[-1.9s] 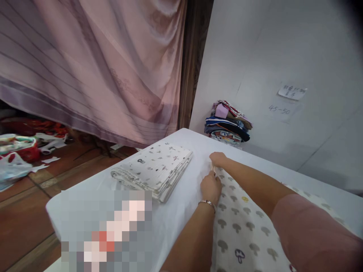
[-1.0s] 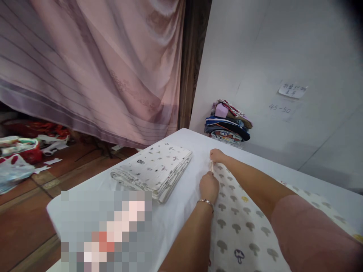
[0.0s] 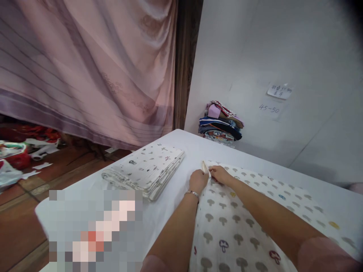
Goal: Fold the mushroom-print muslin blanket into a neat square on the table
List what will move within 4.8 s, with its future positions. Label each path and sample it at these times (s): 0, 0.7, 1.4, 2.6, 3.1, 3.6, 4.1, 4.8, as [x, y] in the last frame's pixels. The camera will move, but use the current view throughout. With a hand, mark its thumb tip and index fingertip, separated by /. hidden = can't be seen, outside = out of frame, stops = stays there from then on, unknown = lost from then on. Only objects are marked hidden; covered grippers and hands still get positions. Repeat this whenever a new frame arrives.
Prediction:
mushroom-print muslin blanket: [241, 223] [238, 225] [239, 223] [238, 223] [240, 225] [238, 222] [235, 218] [252, 236]
right hand: [211, 173]/[207, 174] [202, 167]/[203, 167] [201, 168]/[203, 166] [200, 166]/[203, 168] [203, 169]/[204, 170] [207, 165]/[204, 162] [203, 163]/[200, 158] [207, 176]/[201, 172]

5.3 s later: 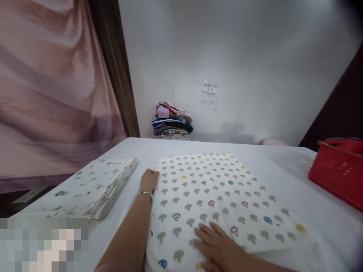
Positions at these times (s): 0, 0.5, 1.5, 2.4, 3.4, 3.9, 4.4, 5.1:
mushroom-print muslin blanket: [213, 198] [213, 199] [219, 201] [220, 201] [217, 202] [221, 209] [223, 199] [207, 183]
left hand: [157, 172]/[156, 173] [160, 187]/[152, 183] outside/[158, 263] outside/[164, 266] outside/[170, 261] outside [160, 198]/[159, 200] [167, 163]/[166, 165]
right hand: [207, 270]/[192, 247] outside/[256, 243] [309, 246]/[292, 229] [314, 245]/[299, 232] [304, 242]/[291, 228] unknown

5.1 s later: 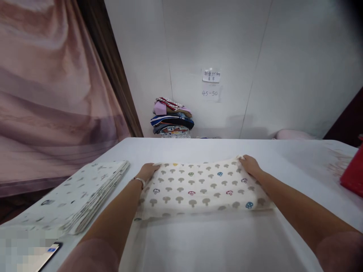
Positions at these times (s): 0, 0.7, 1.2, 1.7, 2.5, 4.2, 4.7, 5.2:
mushroom-print muslin blanket: [203, 189] [200, 189] [201, 189] [207, 188] [212, 191] [266, 243] [283, 241] [255, 162]
left hand: [158, 166]/[158, 169] [154, 168]/[152, 170] [151, 170]/[148, 171] [159, 181]/[154, 185] [171, 188]/[167, 194] [233, 228]/[244, 242] [222, 175]/[223, 177] [166, 121]/[164, 118]
right hand: [241, 159]/[242, 162] [240, 162]/[242, 163] [241, 165]/[246, 165] [247, 155]/[250, 149] [232, 188]/[233, 196] outside unknown

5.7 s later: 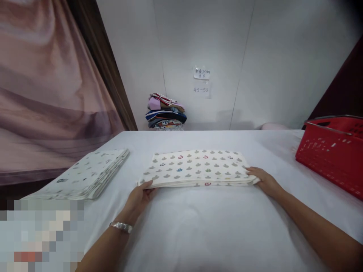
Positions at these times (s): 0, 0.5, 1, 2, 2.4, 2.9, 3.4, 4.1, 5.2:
mushroom-print muslin blanket: [199, 168] [199, 168] [200, 169] [197, 167] [197, 168] [196, 167] [195, 160] [197, 168] [198, 167]
left hand: [154, 183]/[154, 178] [161, 184]/[159, 177] [177, 186]/[183, 180] [171, 183]/[181, 178] [149, 187]/[157, 179] [149, 140]/[153, 139] [159, 122]/[159, 123] [145, 185]/[152, 181] [181, 180]/[186, 180]
right hand: [253, 178]/[247, 174] [244, 184]/[234, 175] [222, 180]/[215, 177] [237, 179]/[225, 171] [253, 180]/[243, 174] [244, 140]/[240, 141] [231, 123]/[229, 124] [249, 175]/[241, 175] [213, 177]/[208, 176]

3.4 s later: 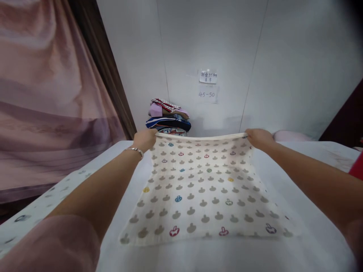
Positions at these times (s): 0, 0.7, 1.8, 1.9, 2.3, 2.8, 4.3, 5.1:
mushroom-print muslin blanket: [203, 187] [208, 205] [208, 203] [211, 204] [211, 209] [218, 212] [166, 220] [174, 218]
left hand: [158, 136]/[157, 136] [131, 236]/[143, 224] [184, 225]/[191, 223] [187, 226]/[193, 225] [176, 232]/[186, 226] [129, 229]/[145, 216] [134, 245]/[144, 234] [135, 247]/[145, 233]
right hand: [250, 137]/[247, 138] [285, 221]/[271, 215] [231, 221]/[223, 217] [232, 226]/[224, 223] [235, 239]/[224, 233] [206, 250]/[196, 228] unknown

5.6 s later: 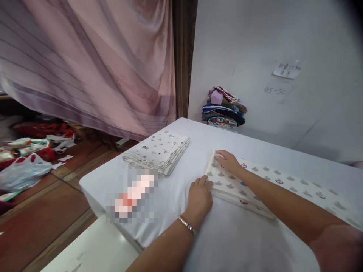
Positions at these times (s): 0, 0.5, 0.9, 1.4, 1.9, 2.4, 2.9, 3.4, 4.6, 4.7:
mushroom-print muslin blanket: [269, 185] [281, 198] [277, 192] [270, 190] [271, 190] [275, 188] [276, 189] [276, 187] [272, 187] [272, 187]
left hand: [207, 192]/[213, 186] [199, 185]/[205, 176] [208, 188]/[215, 184] [209, 184]/[211, 179] [272, 210]/[271, 205] [280, 210]/[279, 210] [282, 210]/[279, 212] [283, 211]/[287, 211] [299, 217]/[296, 220] [298, 217]/[296, 220]
right hand: [218, 157]/[215, 153] [219, 183]/[214, 174] [227, 191]/[223, 184] outside outside [338, 234]/[322, 227] [342, 236]/[324, 228] [334, 230]/[321, 226] [331, 235]/[318, 225] [330, 234]/[318, 224]

